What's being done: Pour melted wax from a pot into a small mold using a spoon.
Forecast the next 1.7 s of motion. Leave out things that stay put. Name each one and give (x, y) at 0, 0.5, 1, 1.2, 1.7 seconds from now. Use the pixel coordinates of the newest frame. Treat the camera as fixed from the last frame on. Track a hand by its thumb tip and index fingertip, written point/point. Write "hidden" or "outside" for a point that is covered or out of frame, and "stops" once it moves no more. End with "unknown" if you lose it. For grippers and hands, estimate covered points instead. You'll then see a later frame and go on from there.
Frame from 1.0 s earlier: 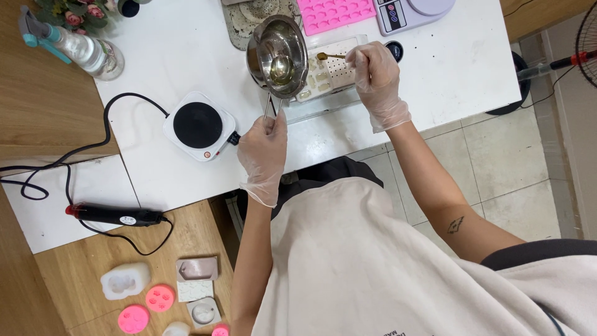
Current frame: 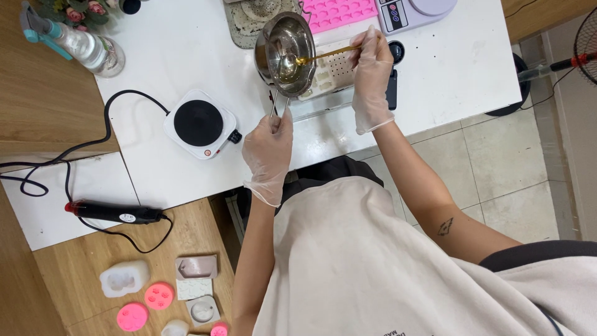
steel melting pot: (285, 55) (279, 55) (279, 55) (278, 55) (273, 57)
small gold spoon: (326, 54) (344, 51) (340, 53) (337, 55) (339, 46)
right hand: (371, 32)/(355, 45) (387, 34)/(373, 43) (366, 43)/(357, 51) (357, 50)/(352, 57) (390, 31)/(371, 42)

